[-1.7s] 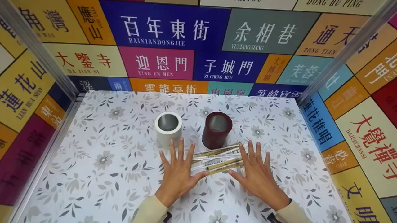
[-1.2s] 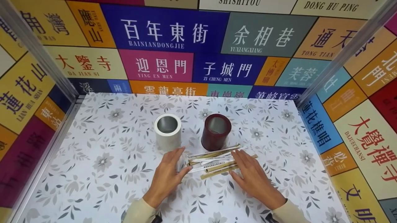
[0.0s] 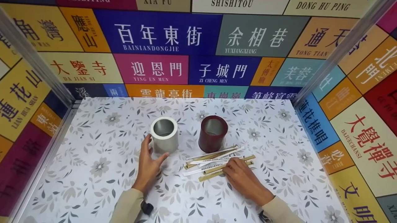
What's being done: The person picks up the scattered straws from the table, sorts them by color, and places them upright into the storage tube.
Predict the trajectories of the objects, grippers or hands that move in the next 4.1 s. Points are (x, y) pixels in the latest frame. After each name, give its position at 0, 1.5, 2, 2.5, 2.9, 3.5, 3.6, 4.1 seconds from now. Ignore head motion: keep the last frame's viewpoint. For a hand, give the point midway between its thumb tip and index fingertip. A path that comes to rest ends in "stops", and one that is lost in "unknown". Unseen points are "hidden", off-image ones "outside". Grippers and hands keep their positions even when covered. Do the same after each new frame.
brown paper-wrapped straw: (226, 171) (216, 154) (208, 135) (198, 115) (189, 114) (174, 129) stops
right hand: (229, 168) (220, 152) (212, 136) (199, 116) (191, 113) (184, 126) (186, 129) (202, 154)

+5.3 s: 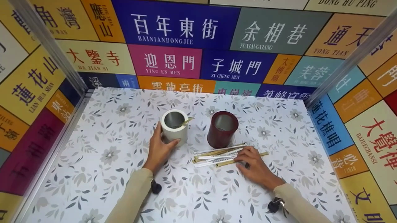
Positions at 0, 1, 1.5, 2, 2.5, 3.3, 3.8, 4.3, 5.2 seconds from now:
brown paper-wrapped straw: (239, 160) (235, 164) (227, 155) (211, 128) (210, 101) (194, 111) (186, 122) stops
right hand: (239, 160) (239, 162) (227, 151) (216, 124) (216, 95) (199, 107) (199, 121) (207, 147) (226, 152)

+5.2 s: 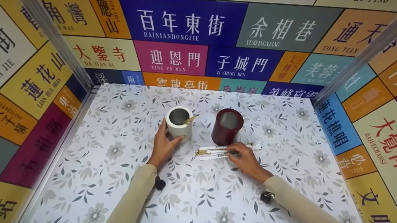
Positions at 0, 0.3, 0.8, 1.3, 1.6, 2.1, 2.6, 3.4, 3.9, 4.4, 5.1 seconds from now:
brown paper-wrapped straw: (207, 152) (207, 152) (219, 151) (222, 155) (222, 156) (219, 150) (225, 115) (209, 96) (190, 117) stops
brown paper-wrapped straw: hidden (216, 151) (216, 151) (216, 151) (216, 151) (216, 151) (216, 151) (216, 151) (216, 151) (216, 151) (226, 149)
white paper-wrapped straw: (221, 157) (222, 162) (226, 167) stops
white paper-wrapped straw: (223, 152) (226, 157) (225, 163) stops
white paper-wrapped straw: (223, 150) (225, 155) (223, 161) stops
right hand: (231, 150) (231, 150) (230, 148) (231, 151) (230, 153) (226, 150) (228, 120) (208, 99) (203, 112) (216, 149) (231, 151)

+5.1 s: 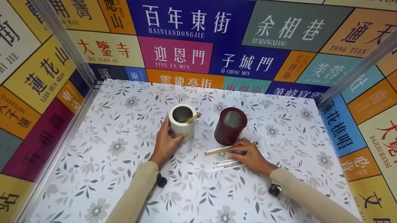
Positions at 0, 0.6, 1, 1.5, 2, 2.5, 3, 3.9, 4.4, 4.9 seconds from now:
brown paper-wrapped straw: (230, 149) (230, 150) (231, 153) (231, 156) (230, 148) (230, 125) (221, 108) (199, 104) (191, 118) (191, 118)
left hand: (182, 121) (182, 121) (182, 121) (182, 121) (182, 121) (182, 121) (182, 121) (182, 121) (181, 121) (177, 137)
right hand: (234, 151) (234, 150) (235, 151) (234, 154) (236, 146) (236, 124) (226, 106) (204, 101) (210, 111) (231, 129)

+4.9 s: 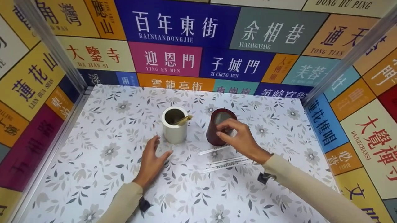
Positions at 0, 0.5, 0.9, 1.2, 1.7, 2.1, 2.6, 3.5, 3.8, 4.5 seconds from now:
white paper-wrapped straw: (221, 147) (221, 147) (221, 147) (221, 147) (222, 146) (222, 147) (225, 153) (244, 140) (248, 128) (248, 105)
left hand: (170, 139) (192, 147) (209, 139) (214, 132) (220, 126) stops
right hand: (222, 129) (237, 145) (238, 148) (236, 147) (231, 148) (227, 149) (227, 150) (247, 141) (253, 127) (249, 107)

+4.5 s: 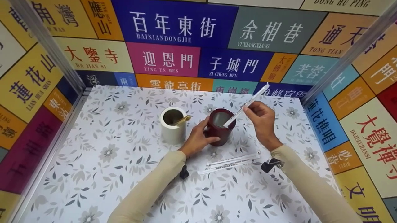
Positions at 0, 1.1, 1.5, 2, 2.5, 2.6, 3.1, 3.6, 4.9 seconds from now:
white paper-wrapped straw: (246, 105) (232, 118) stops
white paper-wrapped straw: (225, 165) (225, 165) (225, 165) (225, 167) (227, 165) (228, 163) (241, 151) (264, 120) (234, 120)
right hand: (248, 107) (234, 152) (232, 161) (234, 163) (234, 162) (236, 161) (245, 149) (254, 126) (240, 125)

